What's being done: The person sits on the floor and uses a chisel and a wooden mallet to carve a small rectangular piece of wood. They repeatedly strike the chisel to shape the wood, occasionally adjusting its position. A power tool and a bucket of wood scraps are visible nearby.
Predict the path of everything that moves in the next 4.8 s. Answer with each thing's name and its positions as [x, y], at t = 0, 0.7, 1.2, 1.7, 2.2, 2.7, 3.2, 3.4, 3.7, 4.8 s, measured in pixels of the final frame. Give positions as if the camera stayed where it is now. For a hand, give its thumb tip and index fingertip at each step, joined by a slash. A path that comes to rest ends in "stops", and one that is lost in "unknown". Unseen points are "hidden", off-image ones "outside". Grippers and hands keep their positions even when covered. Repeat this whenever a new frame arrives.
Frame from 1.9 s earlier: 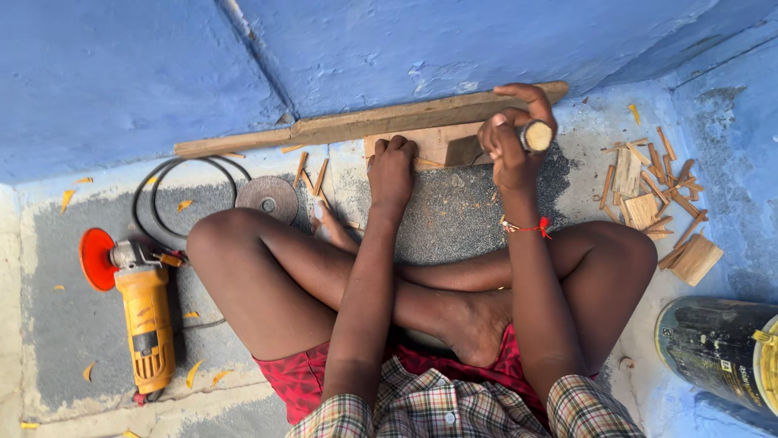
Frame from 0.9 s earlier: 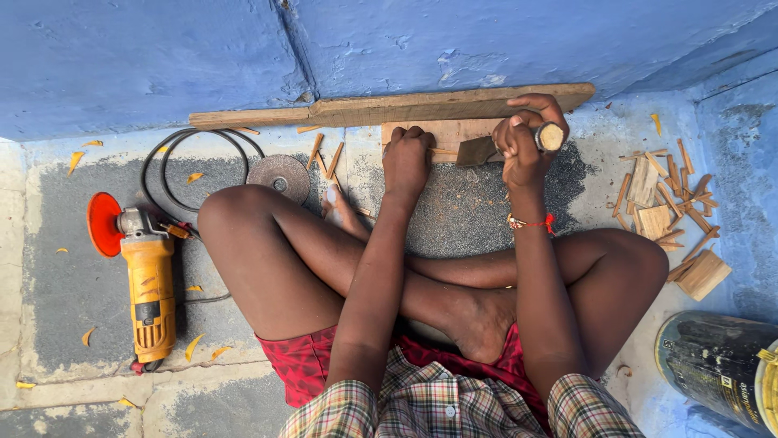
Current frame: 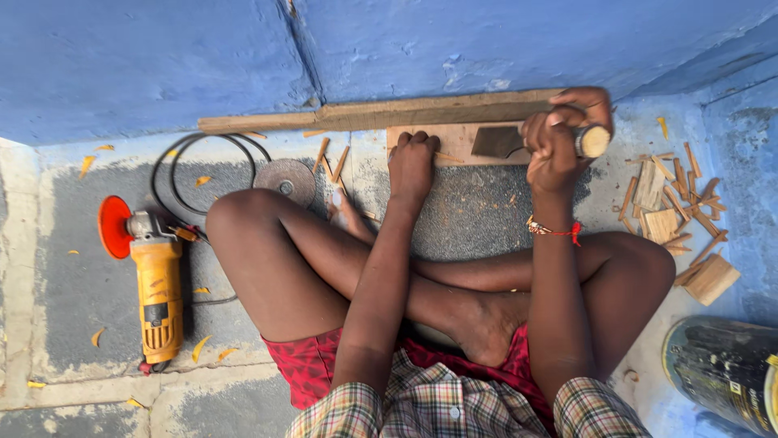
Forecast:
wide-blade chisel: [532, 142] [500, 157] [497, 162] [500, 159] [491, 166] [515, 148] [521, 142] [480, 151] [486, 153] [483, 167]
thin wooden stick: [444, 157] [416, 152] [399, 148] [447, 164] [445, 162] [442, 160] [444, 159] [435, 161] [439, 160] hidden
left hand: [426, 154]/[436, 147] [421, 162]/[429, 144] [437, 162]/[429, 153] [445, 161]/[435, 163] [439, 159]/[435, 155] [434, 160]/[434, 155] [430, 156]/[435, 154] [427, 155]/[434, 152] [427, 160]/[434, 151] [432, 155]/[435, 135]
right hand: [554, 119]/[562, 106] [517, 125]/[521, 121] [512, 134]/[514, 129] [511, 138]/[508, 137] [496, 150]/[494, 149] [526, 130]/[523, 129] [525, 124]/[525, 127] [484, 124]/[483, 127] [489, 131]/[488, 134] [495, 146]/[494, 150]

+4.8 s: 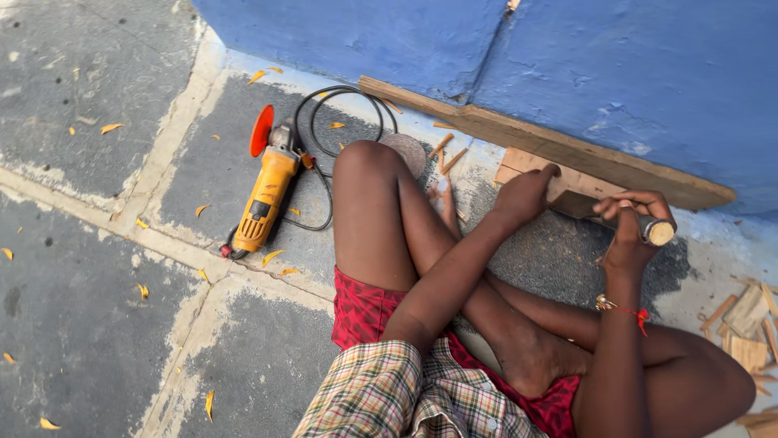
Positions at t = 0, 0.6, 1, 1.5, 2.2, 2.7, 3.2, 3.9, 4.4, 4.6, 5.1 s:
wide-blade chisel: [603, 215] [625, 257] [599, 268] [599, 266] [575, 237] [575, 238] [579, 239] [576, 224] [574, 227] [569, 224] [571, 235]
thin wooden stick: hidden [535, 179] [547, 185] [551, 183] stops
left hand: [542, 191]/[553, 173] [553, 189]/[557, 167] [554, 196]/[562, 170] [560, 195]/[557, 167] [570, 240]/[585, 204] [563, 242]/[577, 203] [561, 248]/[585, 207] [553, 228]/[581, 193] [559, 227]/[576, 195] [559, 225]/[574, 192] [563, 235]/[579, 198]
right hand: [624, 200]/[622, 203] [650, 297]/[661, 271] [599, 294]/[610, 271] [588, 284]/[598, 260] [573, 251]/[579, 236] [579, 249]/[581, 238] [581, 255]/[591, 241] [573, 240]/[585, 225] [567, 245]/[579, 227] [559, 244]/[575, 224] [556, 256]/[577, 235]

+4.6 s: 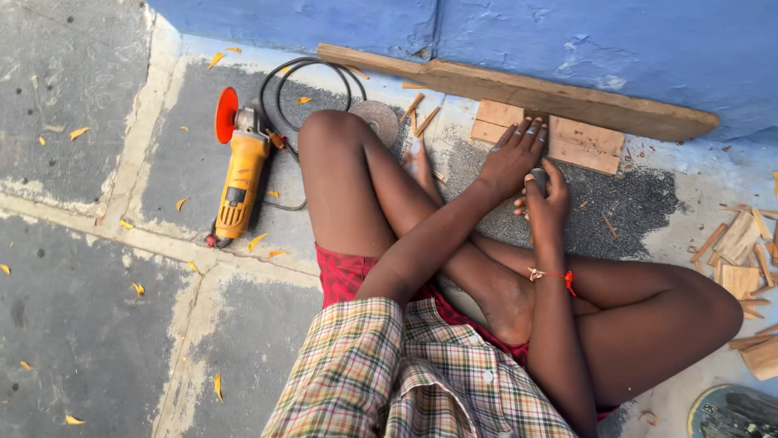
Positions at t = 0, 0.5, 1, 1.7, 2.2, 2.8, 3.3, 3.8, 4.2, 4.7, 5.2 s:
wide-blade chisel: [536, 158] [537, 168] [535, 177] [547, 158] [528, 153] [581, 171] [563, 173] [552, 174] [549, 180] [523, 176] [521, 177]
left hand: [529, 161]/[540, 125] [530, 169]/[542, 129] [527, 181]/[543, 141] [531, 171]/[551, 127] [524, 158]/[539, 119] [539, 142]/[539, 121] [529, 126]/[534, 118] [527, 132]/[528, 120] [524, 142]/[522, 111] [512, 173]/[523, 134] [519, 161]/[526, 132]
right hand: [526, 178]/[541, 157] [524, 190]/[544, 167] [527, 194]/[538, 174] [540, 169]/[546, 158] [529, 163]/[535, 150] [579, 187]/[582, 174] [561, 185]/[564, 171] [551, 187]/[557, 171] [545, 191]/[552, 174] [519, 187]/[522, 176] [519, 187]/[524, 174]

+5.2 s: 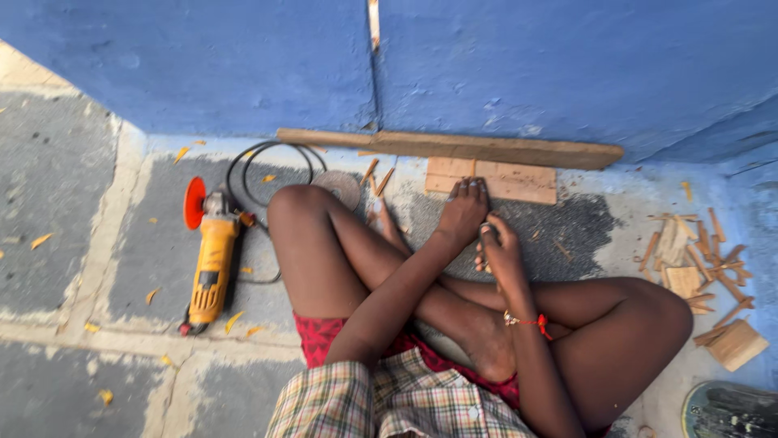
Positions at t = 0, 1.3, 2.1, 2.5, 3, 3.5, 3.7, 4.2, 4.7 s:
wide-blade chisel: [483, 219] [483, 217] [489, 204] [484, 217] [486, 210] [490, 211] [548, 207] [545, 215] [535, 219]
thin wooden stick: [474, 168] [474, 168] [474, 168] [474, 168] [473, 170] [471, 171] [452, 183] [446, 162] [455, 161]
left hand: [478, 204]/[479, 177] [477, 210]/[483, 178] [479, 204]/[489, 167] [475, 211]/[485, 180] [480, 200]/[484, 173] [476, 218]/[483, 177] [460, 190]/[458, 158] [455, 162]/[456, 153] [487, 193]/[502, 172]
right hand: [482, 229]/[485, 216] [487, 223]/[484, 212] [488, 216]/[487, 204] [488, 229]/[485, 216] [489, 222]/[485, 211] [488, 227]/[493, 209] [527, 232]/[572, 206] [518, 227]/[533, 218] [507, 230]/[517, 225]

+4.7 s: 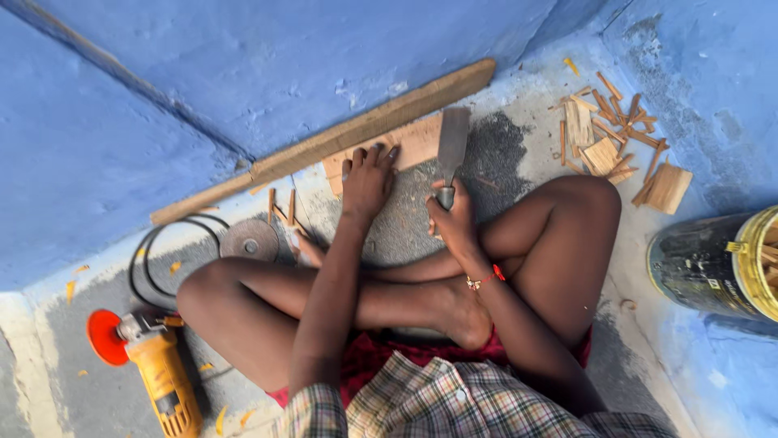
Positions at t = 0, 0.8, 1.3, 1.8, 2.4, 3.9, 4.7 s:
wide-blade chisel: [447, 176] [427, 192] [432, 180] [402, 185] [397, 190] [395, 186] [393, 181]
thin wooden stick: [351, 155] [362, 146] [373, 151] [375, 144] stops
left hand: [392, 174]/[395, 147] [374, 165]/[368, 146] [375, 163]/[365, 145] [393, 196]/[382, 149] [388, 183]/[385, 155] [387, 184]/[384, 153] [385, 179]/[381, 143]
right hand: [428, 201]/[434, 191] [417, 217]/[430, 185] [423, 197]/[433, 175] [402, 198]/[406, 172] [402, 209]/[401, 181] [399, 199]/[400, 185] [397, 194]/[395, 177]

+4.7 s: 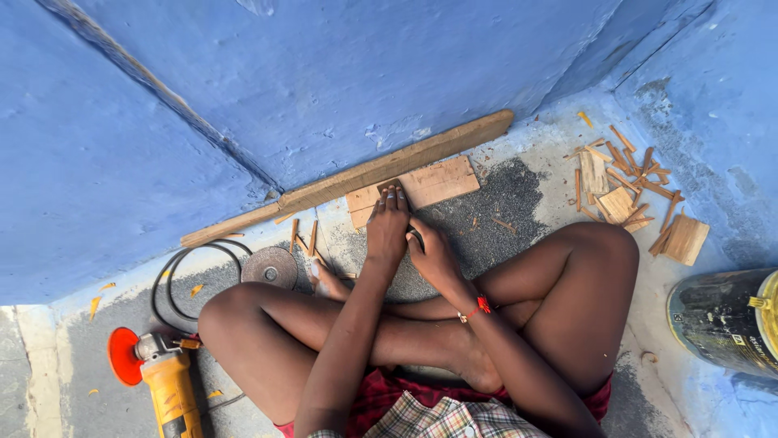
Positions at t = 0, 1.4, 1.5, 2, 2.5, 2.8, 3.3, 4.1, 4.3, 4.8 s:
wide-blade chisel: [405, 223] [405, 225] [405, 228] [398, 235] [396, 238] [398, 236] [393, 219] [395, 233] [395, 234] [397, 226]
left hand: [397, 220]/[395, 186] [398, 213]/[397, 183] [397, 217]/[395, 185] [390, 222]/[389, 196] [387, 222]/[385, 195] [388, 228]/[388, 203] [386, 218]/[384, 187] [387, 219]/[383, 194] [387, 219]/[384, 194] [387, 211]/[384, 184]
right hand: [408, 237]/[407, 219] [409, 238]/[410, 220] [408, 240]/[408, 223] [404, 247]/[403, 238] [400, 246]/[399, 234] [403, 248]/[400, 233] [401, 233]/[401, 220] [401, 245]/[402, 239] [400, 244]/[401, 239] [402, 238]/[399, 233]

